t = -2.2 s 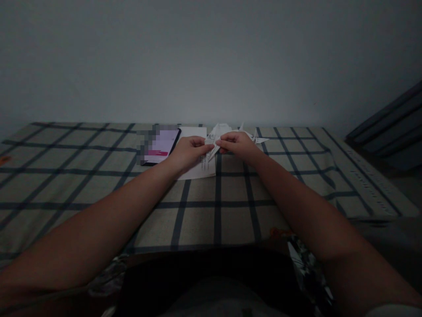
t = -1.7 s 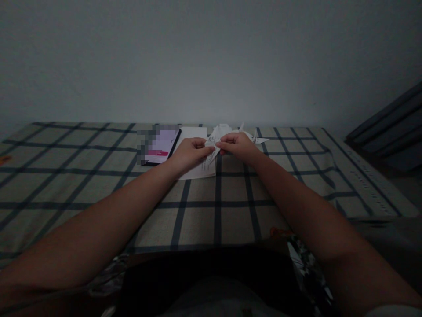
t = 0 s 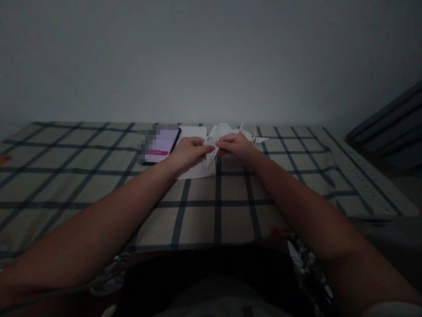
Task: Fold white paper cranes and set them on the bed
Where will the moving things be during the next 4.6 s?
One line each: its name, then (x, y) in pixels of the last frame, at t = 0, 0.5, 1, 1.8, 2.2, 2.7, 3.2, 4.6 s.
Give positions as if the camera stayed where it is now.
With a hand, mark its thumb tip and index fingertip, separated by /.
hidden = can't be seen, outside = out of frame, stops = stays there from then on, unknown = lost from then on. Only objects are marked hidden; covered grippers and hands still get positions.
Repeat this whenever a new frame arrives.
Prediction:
partly folded white paper crane: (212, 143) (210, 139) (209, 139) (211, 140) (208, 137) (208, 138) (206, 137) (204, 136)
left hand: (216, 149)/(209, 150) (216, 146)/(210, 147) (212, 141)/(206, 150) (214, 142)/(206, 150) (212, 138)/(205, 147) (213, 141)/(207, 146) (212, 141)/(208, 141) (214, 143)/(209, 148)

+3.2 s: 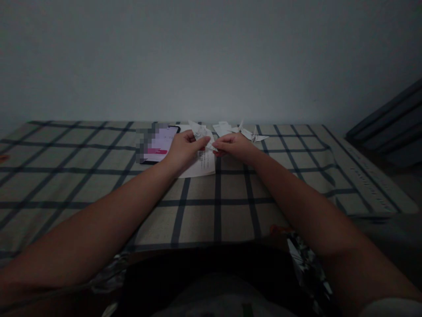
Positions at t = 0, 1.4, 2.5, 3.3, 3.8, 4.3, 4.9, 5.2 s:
partly folded white paper crane: (205, 136) (204, 134) (202, 133) (202, 135) (201, 135) (208, 144) stops
left hand: (211, 139)/(207, 140) (214, 141)/(209, 147) (213, 140)/(209, 145) (209, 134)/(205, 136) (207, 133)/(201, 134) (214, 140)/(210, 139) (212, 137)/(207, 137) (208, 129)/(204, 138)

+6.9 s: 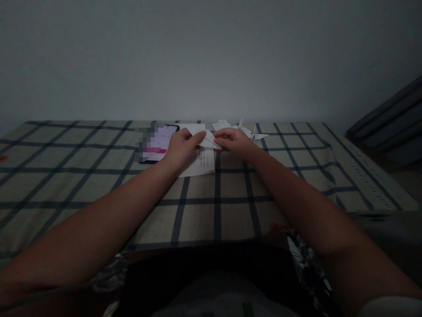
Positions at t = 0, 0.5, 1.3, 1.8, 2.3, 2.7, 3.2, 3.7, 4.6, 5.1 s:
partly folded white paper crane: (208, 140) (211, 143) (206, 137) (207, 136) (207, 135) (208, 135) (209, 137) (210, 138) (209, 132) (215, 133)
left hand: (207, 133)/(203, 136) (213, 141)/(209, 143) (209, 133)/(203, 136) (207, 136)/(203, 136) (212, 139)/(208, 139) (213, 141)/(210, 140) (214, 143)/(211, 142) (216, 144)/(212, 143) (208, 135)/(206, 137) (214, 139)/(210, 140)
right hand: (213, 142)/(212, 142) (213, 143)/(216, 147) (211, 140)/(213, 137) (210, 145)/(210, 141) (212, 146)/(212, 143) (214, 145)/(212, 143) (215, 142)/(215, 143) (216, 141)/(217, 143) (216, 128)/(218, 127) (211, 139)/(219, 145)

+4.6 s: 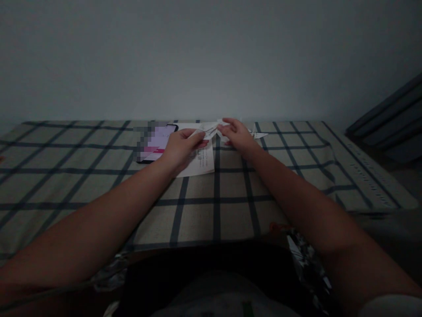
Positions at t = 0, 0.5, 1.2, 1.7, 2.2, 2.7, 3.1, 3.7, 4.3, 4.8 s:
partly folded white paper crane: (208, 131) (214, 132) (212, 138) (212, 140) (211, 142) (210, 144) stops
left hand: (207, 134)/(205, 137) (213, 138)/(209, 139) (214, 139)/(210, 143) (216, 142)/(211, 148) (215, 145)/(212, 148) (215, 144)/(212, 149) (213, 147)/(210, 150) stops
right hand: (215, 128)/(217, 126) (210, 139)/(218, 145) (212, 138)/(217, 144) (212, 137)/(217, 144) (212, 137)/(218, 145) (212, 134)/(218, 144) (212, 136)/(217, 145) (213, 134)/(217, 144) (213, 138)/(218, 146) (213, 133)/(219, 145)

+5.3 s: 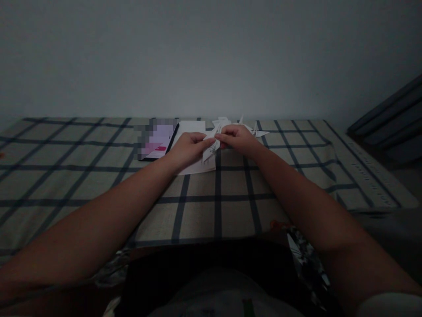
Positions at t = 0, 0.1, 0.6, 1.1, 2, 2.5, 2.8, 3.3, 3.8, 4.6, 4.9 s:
partly folded white paper crane: (212, 141) (213, 141) (213, 139) (213, 140) (211, 136) (210, 138) (209, 138) (208, 142) (208, 144) (211, 130) (209, 131)
left hand: (217, 140)/(214, 148) (216, 142)/(213, 150) (214, 142)/(209, 150) (216, 144)/(208, 153) (213, 141)/(207, 146) (216, 142)/(211, 146) (215, 140)/(210, 145) (214, 135)/(202, 142) (209, 127)/(202, 136) (216, 135)/(212, 134) (215, 135)/(211, 136)
right hand: (213, 136)/(222, 144) (214, 135)/(223, 143) (213, 141)/(221, 145) (213, 141)/(221, 144) (214, 141)/(222, 146) (214, 145)/(221, 147) (213, 145)/(220, 150) (211, 146)/(220, 151) (212, 145)/(221, 149) (215, 137)/(222, 136) (213, 139)/(214, 138)

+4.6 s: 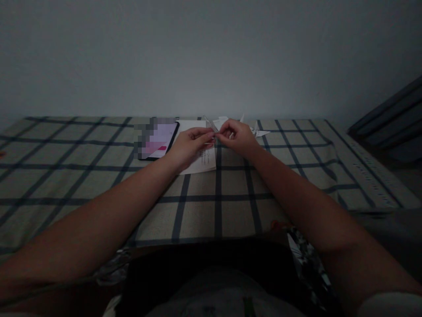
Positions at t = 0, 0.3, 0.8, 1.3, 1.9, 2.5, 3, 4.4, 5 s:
partly folded white paper crane: (211, 129) (210, 130) (212, 132) (207, 138) (210, 133) (212, 132) (213, 130) (214, 134) (210, 137)
left hand: (216, 135)/(212, 133) (215, 134)/(211, 136) (215, 137)/(211, 137) (211, 136)/(207, 135) (210, 138)/(210, 135) (216, 140)/(215, 136) (216, 140)/(213, 133) (215, 141)/(210, 140) (216, 144)/(212, 139)
right hand: (216, 136)/(222, 135) (213, 139)/(214, 137) (215, 135)/(220, 129) (211, 145)/(208, 140) (215, 142)/(211, 138) (214, 139)/(214, 138) (216, 134)/(220, 124) (218, 132)/(218, 121) (216, 137)/(215, 135)

